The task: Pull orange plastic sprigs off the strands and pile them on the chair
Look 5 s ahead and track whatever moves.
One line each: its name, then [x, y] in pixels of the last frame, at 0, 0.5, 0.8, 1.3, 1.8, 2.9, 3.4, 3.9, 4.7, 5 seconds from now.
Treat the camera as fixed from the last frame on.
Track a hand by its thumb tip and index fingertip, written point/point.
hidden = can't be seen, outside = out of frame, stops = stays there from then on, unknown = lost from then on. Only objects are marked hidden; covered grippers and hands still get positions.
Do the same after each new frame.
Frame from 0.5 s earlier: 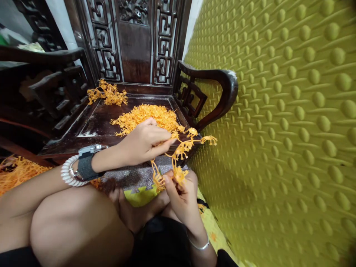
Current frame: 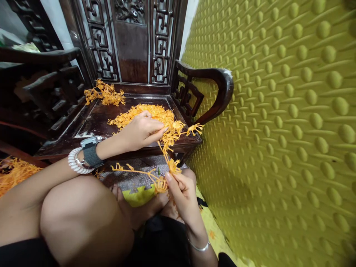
orange plastic branched strand: [168, 163] [180, 184] [182, 179] [182, 173] [164, 175] [182, 192] [170, 179] [168, 176] [176, 165] [179, 161]
left hand: [168, 131]/[154, 139] [149, 109]/[141, 115] [139, 107]/[135, 108] [173, 121]/[172, 135] [155, 134]/[139, 145] [149, 104]/[151, 106] [169, 127]/[170, 141] [158, 128]/[140, 144] [125, 85]/[119, 117] [139, 96]/[134, 106]
right hand: [166, 171]/[171, 188] [191, 193]/[195, 216] [191, 189]/[191, 208] [189, 184]/[191, 202] [167, 187]/[174, 207] [184, 195]/[186, 213] [178, 184]/[182, 202] [176, 183]/[185, 200] unknown

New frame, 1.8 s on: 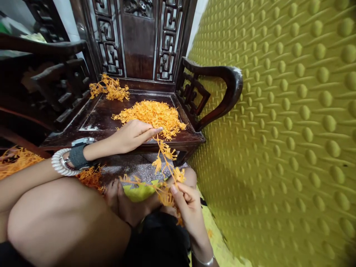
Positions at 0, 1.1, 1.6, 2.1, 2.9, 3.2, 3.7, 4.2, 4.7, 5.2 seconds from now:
orange plastic branched strand: [169, 172] [185, 190] [173, 176] [172, 173] [181, 163] [183, 159] [180, 150] [176, 153] [186, 168] [196, 190]
left hand: [161, 130]/[144, 141] [155, 101]/[156, 103] [175, 124]/[175, 139] [164, 125]/[145, 140] [134, 79]/[127, 112] [145, 92]/[140, 102] [174, 113]/[181, 127] [180, 143]/[182, 140] [172, 152]/[159, 161] [169, 176]/[151, 178]
right hand: [171, 184]/[177, 203] [187, 193]/[188, 211] [182, 182]/[185, 199] [180, 180]/[187, 198] unknown

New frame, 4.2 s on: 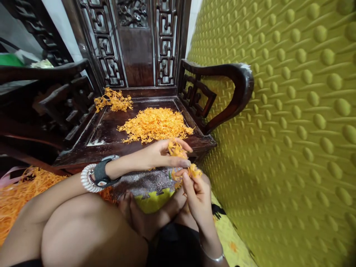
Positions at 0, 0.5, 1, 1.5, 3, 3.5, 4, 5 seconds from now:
orange plastic branched strand: [185, 167] [198, 183] [213, 211] hidden [197, 184] [208, 217] [230, 196] [185, 181]
left hand: [188, 160]/[190, 152] [180, 166]/[167, 176] [179, 197]/[160, 199] [169, 158]/[172, 169] [179, 171]/[170, 173] [165, 201]/[147, 206] [148, 139]/[138, 150] [188, 149]/[190, 150]
right hand: [184, 174]/[176, 175] [209, 175]/[207, 191] [242, 204]/[235, 213] unknown

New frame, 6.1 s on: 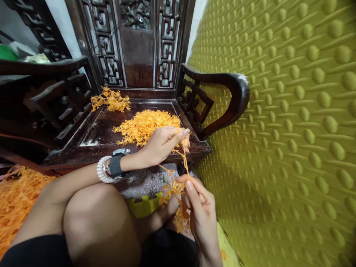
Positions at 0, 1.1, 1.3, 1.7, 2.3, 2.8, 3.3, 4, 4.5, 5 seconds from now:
orange plastic branched strand: [181, 178] [177, 176] [177, 178] [180, 176] [187, 174] [185, 176] [184, 177] [182, 178] [182, 178] [179, 194]
left hand: [190, 133]/[188, 151] [162, 114]/[162, 110] [159, 108]/[160, 111] [162, 103]/[164, 90] [157, 138]/[179, 118] [167, 151]/[178, 124] [158, 153]/[172, 132] [159, 158]/[174, 141] [166, 157]/[177, 145] [178, 191]/[182, 193]
right hand: [187, 179]/[177, 177] [187, 188]/[181, 194] [187, 189]/[181, 194] [190, 186]/[183, 190] [196, 188]/[188, 190] [192, 190]/[185, 193] [191, 192]/[184, 195] [188, 194]/[179, 197] [184, 192]/[176, 196] [177, 198]/[173, 213]

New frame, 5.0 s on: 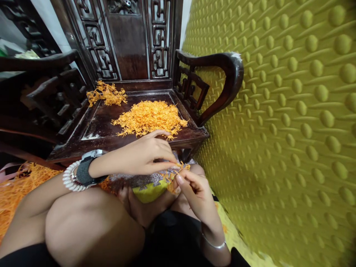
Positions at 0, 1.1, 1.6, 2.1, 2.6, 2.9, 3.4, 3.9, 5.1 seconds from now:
orange plastic branched strand: [178, 172] [185, 183] [189, 177] [195, 161] [185, 163] [190, 167] [256, 184] [234, 163] [227, 189]
left hand: [177, 169]/[181, 171] [158, 100]/[159, 103] [148, 110]/[148, 111] [173, 122]/[166, 135] [182, 165]/[167, 164] [172, 175]/[157, 175] [128, 175]/[107, 182] [131, 104]/[129, 107] [192, 163]/[188, 174]
right hand: [177, 176]/[174, 189] [199, 179]/[199, 201] [205, 171]/[205, 191] [204, 163]/[197, 166] [185, 165]/[179, 166] [198, 161]/[192, 175] [273, 179]/[262, 198] [239, 167]/[229, 171] [251, 176]/[223, 200]

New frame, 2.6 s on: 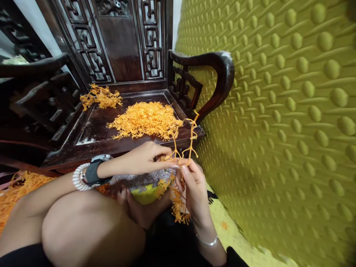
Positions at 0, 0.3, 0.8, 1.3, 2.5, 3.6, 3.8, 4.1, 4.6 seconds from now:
orange plastic branched strand: [181, 163] [186, 167] [250, 180] [228, 160] [223, 187] [178, 166] [182, 167] [180, 170] [177, 187]
left hand: [177, 165]/[163, 165] [167, 176]/[153, 177] [123, 178]/[101, 188] [124, 107]/[123, 109] [187, 163]/[185, 173] [178, 182]/[180, 158] [179, 164]/[171, 149] [177, 162]/[167, 170] [159, 181]/[147, 187]
right hand: [180, 165]/[175, 166] [193, 160]/[188, 174] [266, 174]/[256, 194] [233, 165]/[224, 169] [245, 172]/[219, 198] [176, 154]/[176, 152] [186, 154]/[182, 150] [176, 161]/[175, 173] [177, 194]/[186, 209]

